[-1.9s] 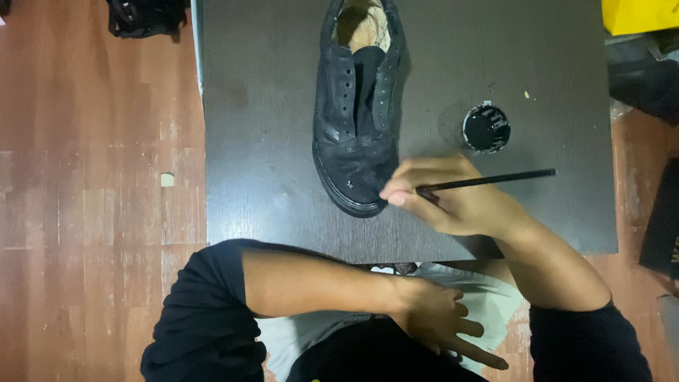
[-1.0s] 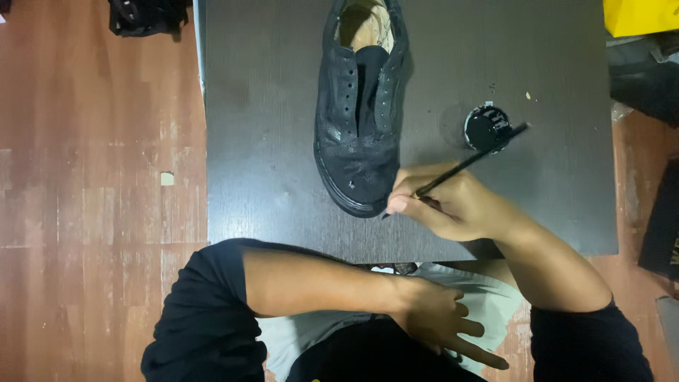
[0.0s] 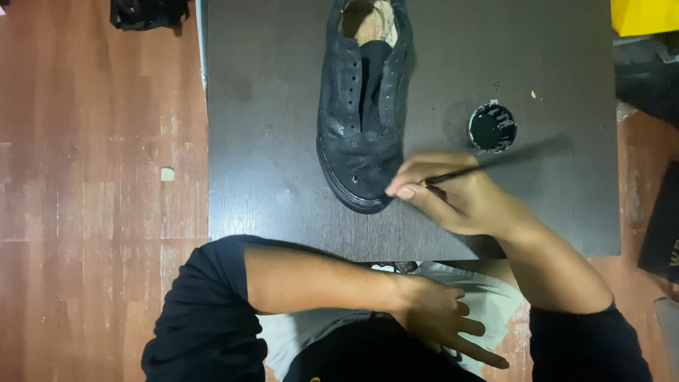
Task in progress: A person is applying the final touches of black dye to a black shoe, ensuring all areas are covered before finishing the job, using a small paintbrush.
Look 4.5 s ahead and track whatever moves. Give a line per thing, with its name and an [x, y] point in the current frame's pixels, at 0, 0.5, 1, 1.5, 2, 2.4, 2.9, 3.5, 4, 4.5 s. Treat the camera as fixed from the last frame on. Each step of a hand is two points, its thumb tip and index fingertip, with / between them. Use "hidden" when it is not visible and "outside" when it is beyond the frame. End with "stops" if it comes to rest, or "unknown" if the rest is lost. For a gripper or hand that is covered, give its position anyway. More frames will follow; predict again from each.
thin black paintbrush: [470, 170] [456, 189] [468, 171] [454, 166] [455, 198] [450, 176] [468, 185] [464, 169] [471, 156] [476, 174]
right hand: [401, 192]/[388, 194] [390, 190]/[368, 184] [394, 186]/[377, 191] [394, 192]/[378, 200] [386, 193]/[368, 185] [389, 195]/[381, 199] [395, 180]/[384, 175] [394, 182]/[385, 182] [406, 154]/[391, 152] [417, 150]/[402, 137]

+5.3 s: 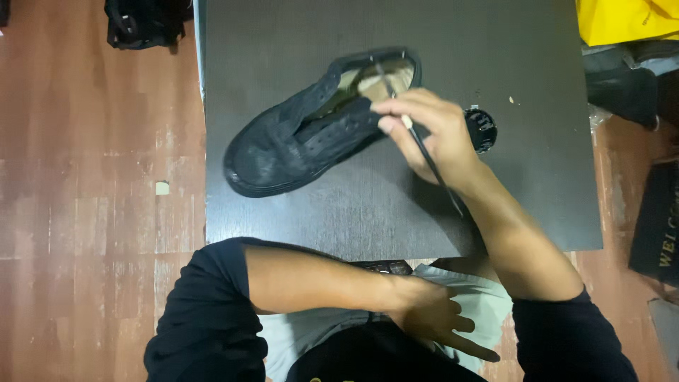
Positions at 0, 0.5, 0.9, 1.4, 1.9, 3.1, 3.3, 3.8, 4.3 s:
thin black paintbrush: [422, 149] [435, 153] [559, 109] [560, 110] [545, 126] [395, 221] [404, 210] [392, 212] [387, 220]
black laceless canvas shoe: [324, 124] [332, 136] stops
left hand: [447, 338]/[492, 359] [441, 345]/[492, 356] [447, 330]/[493, 349] [435, 348]/[491, 351] [435, 347]/[488, 350] [432, 349]/[489, 356] [436, 343]/[490, 354] [441, 339]/[490, 355] [433, 350]/[489, 354]
right hand: [383, 121]/[376, 113] [395, 139]/[389, 134] [522, 89]/[511, 57] [489, 117]/[492, 123] [477, 118]/[473, 116] [354, 192]/[350, 180] [365, 172]/[360, 163] [346, 190]/[341, 182] [341, 195]/[332, 185]

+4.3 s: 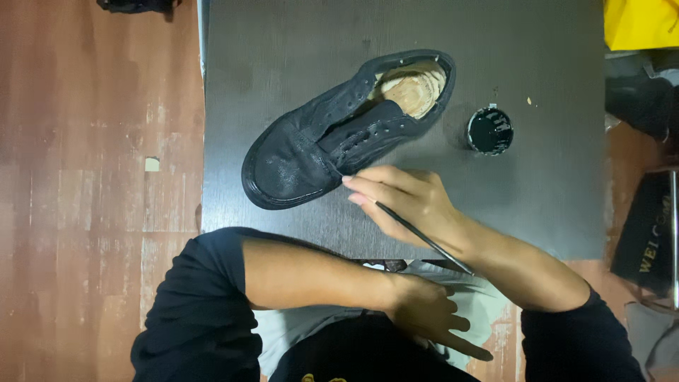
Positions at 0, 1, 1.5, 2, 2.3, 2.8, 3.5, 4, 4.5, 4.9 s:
thin black paintbrush: [403, 223] [413, 222] [439, 209] [420, 218] [435, 214] [419, 215] [417, 220] [448, 206] [414, 221] [420, 219]
left hand: [428, 350]/[486, 358] [443, 336]/[486, 358] [436, 342]/[487, 358] [431, 350]/[487, 359] [428, 350]/[487, 359] [429, 344]/[489, 356] [430, 345]/[487, 355] [429, 349]/[487, 359] [438, 338]/[489, 356] [440, 337]/[485, 356]
right hand: [354, 192]/[347, 182] [364, 194]/[354, 181] [397, 156]/[388, 150] [377, 182]/[371, 173] [390, 171]/[383, 160] [378, 176]/[371, 169] [373, 180]/[368, 168] [405, 153]/[400, 146] [370, 184]/[364, 173] [378, 184]/[370, 170]

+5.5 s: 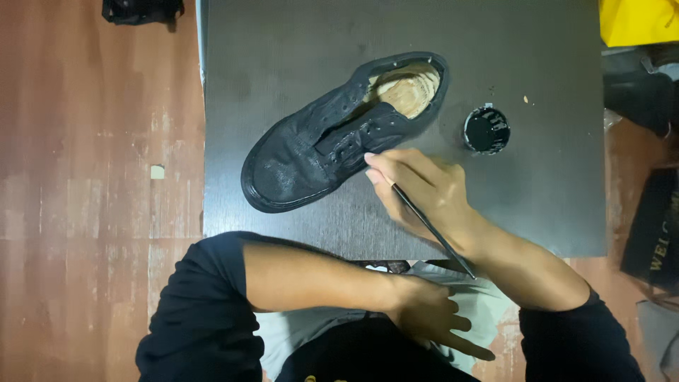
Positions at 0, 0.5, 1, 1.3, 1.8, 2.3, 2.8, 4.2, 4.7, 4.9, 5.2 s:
thin black paintbrush: [415, 210] [422, 204] [398, 223] [415, 216] [440, 193] [473, 162] [468, 168] [567, 102] [574, 123] [549, 158] [517, 153]
black laceless canvas shoe: [345, 131] [345, 131] [345, 131] [345, 131] [363, 118] stops
left hand: [432, 348]/[488, 359] [431, 352]/[487, 360] [429, 351]/[489, 358] [427, 351]/[488, 358] [430, 350]/[490, 357] [445, 333]/[488, 355] [441, 337]/[490, 354] [430, 345]/[490, 351] [428, 345]/[490, 352] [432, 345]/[490, 354] [434, 342]/[490, 352]
right hand: [374, 167]/[370, 161] [370, 190]/[365, 166] [349, 197]/[340, 184] [368, 183]/[362, 166] [390, 168]/[378, 158] [414, 131]/[404, 124] [403, 158]/[389, 150] [508, 112]/[500, 117] [507, 101]/[500, 105] [479, 125]/[472, 123] [461, 108]/[453, 100]

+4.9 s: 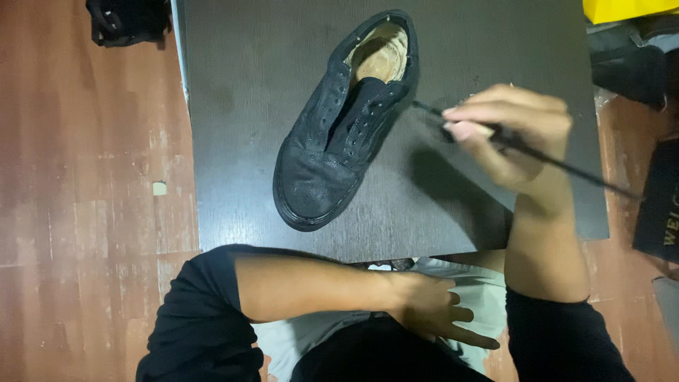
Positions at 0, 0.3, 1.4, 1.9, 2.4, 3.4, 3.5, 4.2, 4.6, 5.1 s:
thin black paintbrush: [525, 150] [494, 147] [457, 165] [444, 177] [436, 176] [467, 153] [461, 155] [447, 176] [443, 178] [440, 181]
right hand: [453, 122]/[447, 120] [435, 106]/[426, 99] [404, 138]/[394, 129] [389, 147]/[379, 140] [385, 149]/[375, 141] [424, 109]/[415, 98] [418, 113]/[408, 101] [385, 157]/[372, 148] [380, 168]/[367, 161] [375, 184]/[361, 177]

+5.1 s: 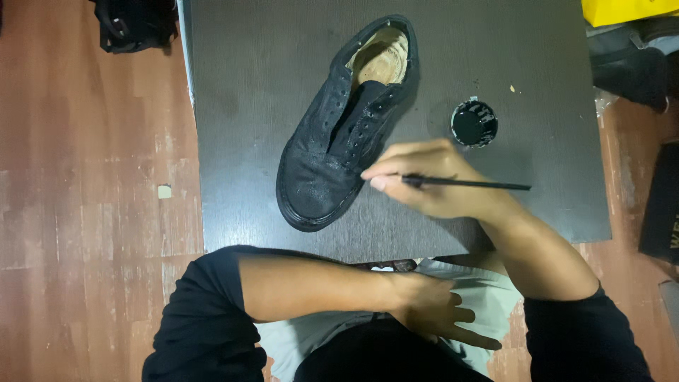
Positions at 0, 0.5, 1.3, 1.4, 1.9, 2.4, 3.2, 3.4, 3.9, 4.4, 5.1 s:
thin black paintbrush: [440, 181] [442, 179] [494, 140] [472, 137] [494, 149] [557, 109] [564, 88] [580, 128] [525, 162] stops
black laceless canvas shoe: [348, 123] [348, 123] [348, 123] [348, 123] [347, 131] [344, 139] stops
left hand: [438, 344]/[495, 348] [439, 342]/[497, 347] [437, 344]/[494, 348] [442, 338]/[495, 347] [440, 340]/[494, 346] [438, 341]/[496, 344] [437, 342]/[494, 343] [437, 343]/[495, 345] [440, 341]/[495, 345] [439, 339]/[495, 344] [451, 328]/[495, 344]
right hand: [376, 185]/[362, 178] [380, 166]/[368, 159] [448, 99]/[440, 90] [422, 104]/[416, 95] [428, 115]/[416, 119] [495, 87]/[485, 106] [501, 96]/[497, 105] [494, 124]/[487, 124] [447, 158]/[436, 151] [442, 145]/[437, 146] [445, 141]/[438, 143]

